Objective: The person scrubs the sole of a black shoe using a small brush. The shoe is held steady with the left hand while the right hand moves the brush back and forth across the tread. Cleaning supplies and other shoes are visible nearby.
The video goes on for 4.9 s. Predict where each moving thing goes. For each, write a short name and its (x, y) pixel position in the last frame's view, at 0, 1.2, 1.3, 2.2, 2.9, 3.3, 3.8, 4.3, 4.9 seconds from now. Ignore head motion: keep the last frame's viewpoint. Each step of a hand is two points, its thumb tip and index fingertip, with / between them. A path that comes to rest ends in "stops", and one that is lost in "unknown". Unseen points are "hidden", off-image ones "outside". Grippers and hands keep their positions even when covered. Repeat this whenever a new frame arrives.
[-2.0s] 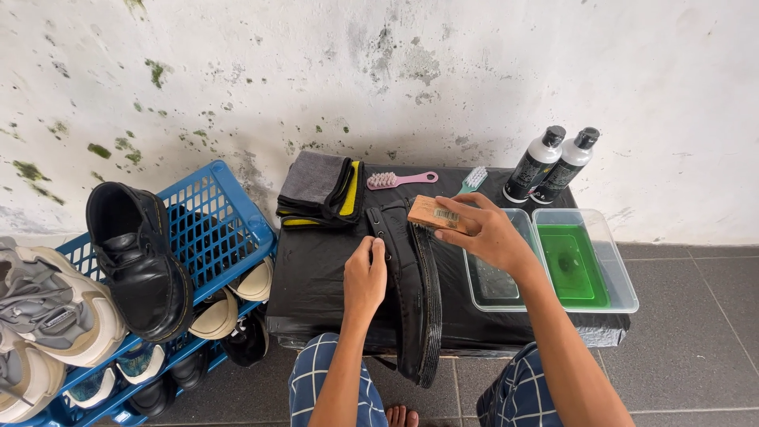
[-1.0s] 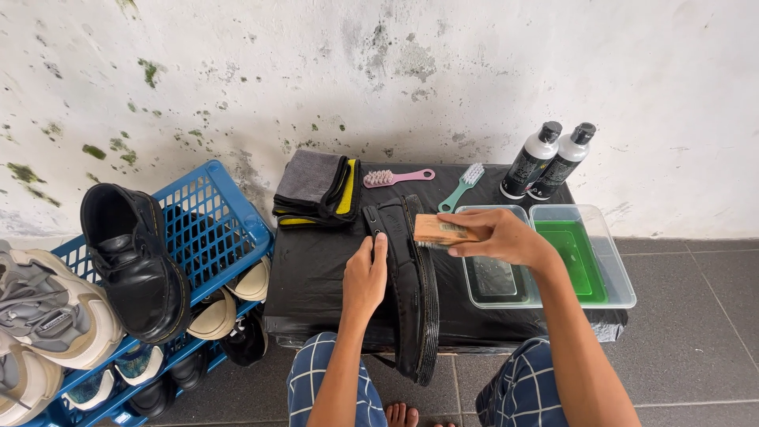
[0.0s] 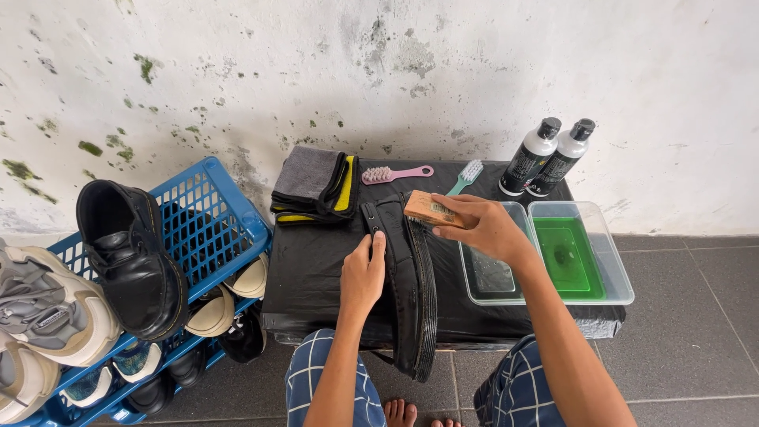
wooden scrub brush: (436, 212) (448, 232) (442, 217) (450, 229) (435, 200) (443, 217) (450, 236) (449, 232) (446, 249)
right hand: (437, 237)/(435, 198) (450, 261)/(443, 224) (441, 244)/(438, 209) (452, 249)/(448, 220) (431, 224)/(430, 191) (447, 244)/(440, 208) (457, 266)/(443, 228) (456, 266)/(446, 219) (452, 283)/(443, 235)

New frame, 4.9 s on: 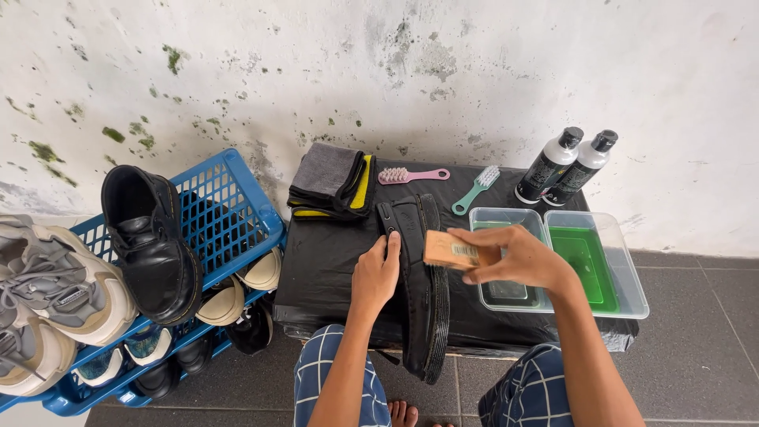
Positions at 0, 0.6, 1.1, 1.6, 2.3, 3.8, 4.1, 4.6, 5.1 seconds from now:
wooden scrub brush: (459, 251) (455, 237) (456, 234) (454, 245) (458, 241) (466, 276) (466, 255) (463, 278) (468, 302)
left hand: (393, 237)/(384, 240) (397, 235)/(387, 242) (398, 235)/(388, 243) (398, 236)/(388, 242) (400, 237)/(389, 242) (397, 237)/(388, 242) (393, 234)/(389, 245) (380, 230)/(393, 266) (374, 232)/(390, 264)
right hand: (463, 286)/(456, 237) (458, 270)/(457, 222) (458, 269)/(459, 222) (460, 280)/(445, 236) (462, 272)/(448, 228) (483, 308)/(452, 266) (481, 289)/(462, 249) (477, 310)/(454, 271) (489, 326)/(460, 288)

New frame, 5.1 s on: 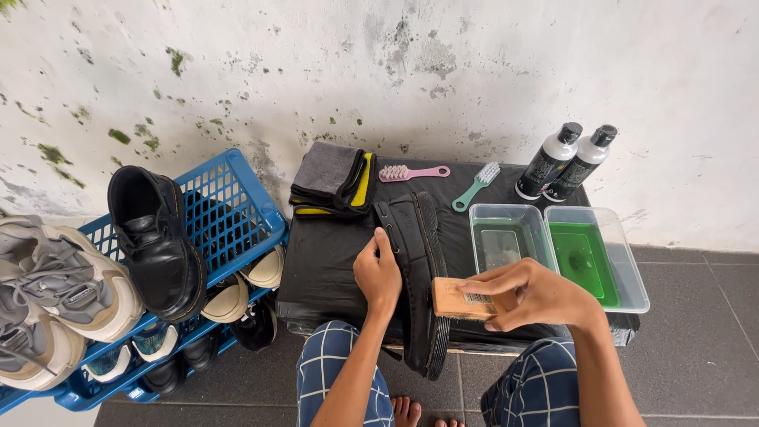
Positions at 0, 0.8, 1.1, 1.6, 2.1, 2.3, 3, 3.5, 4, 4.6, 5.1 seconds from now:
wooden scrub brush: (470, 299) (466, 304) (466, 309) (466, 302) (468, 294) (469, 315) (449, 217) (461, 244) (450, 235) (445, 221) (446, 227)
left hand: (375, 231)/(392, 263) (387, 232)/(394, 249) (388, 232)/(396, 251) (385, 234)/(396, 265) (385, 232)/(398, 251) (388, 230)/(396, 255) (392, 234)/(390, 240) (398, 231)/(381, 232) stops
right hand: (491, 323)/(462, 285) (487, 331)/(453, 294) (487, 334)/(455, 298) (483, 325)/(454, 292) (485, 319)/(455, 283) (488, 338)/(456, 303) (452, 241)/(444, 208) (467, 268)/(455, 237) (450, 256)/(441, 223) (447, 242)/(441, 213) (443, 246)/(452, 217)

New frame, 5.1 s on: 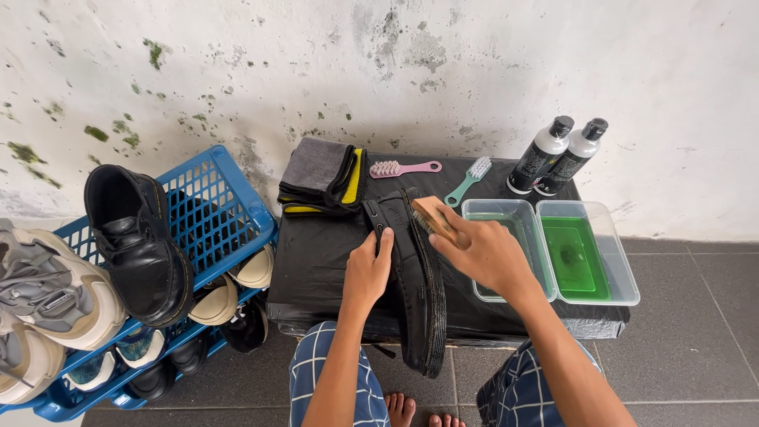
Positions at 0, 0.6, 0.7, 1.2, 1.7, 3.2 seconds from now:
wooden scrub brush: (438, 223) (436, 230) (432, 226) (425, 215) (427, 210) (420, 196)
right hand: (436, 243)/(444, 213) (432, 279)/(434, 212) (426, 274)/(427, 205) (416, 257)/(409, 193) (414, 251)/(409, 184) (407, 233)/(408, 172)

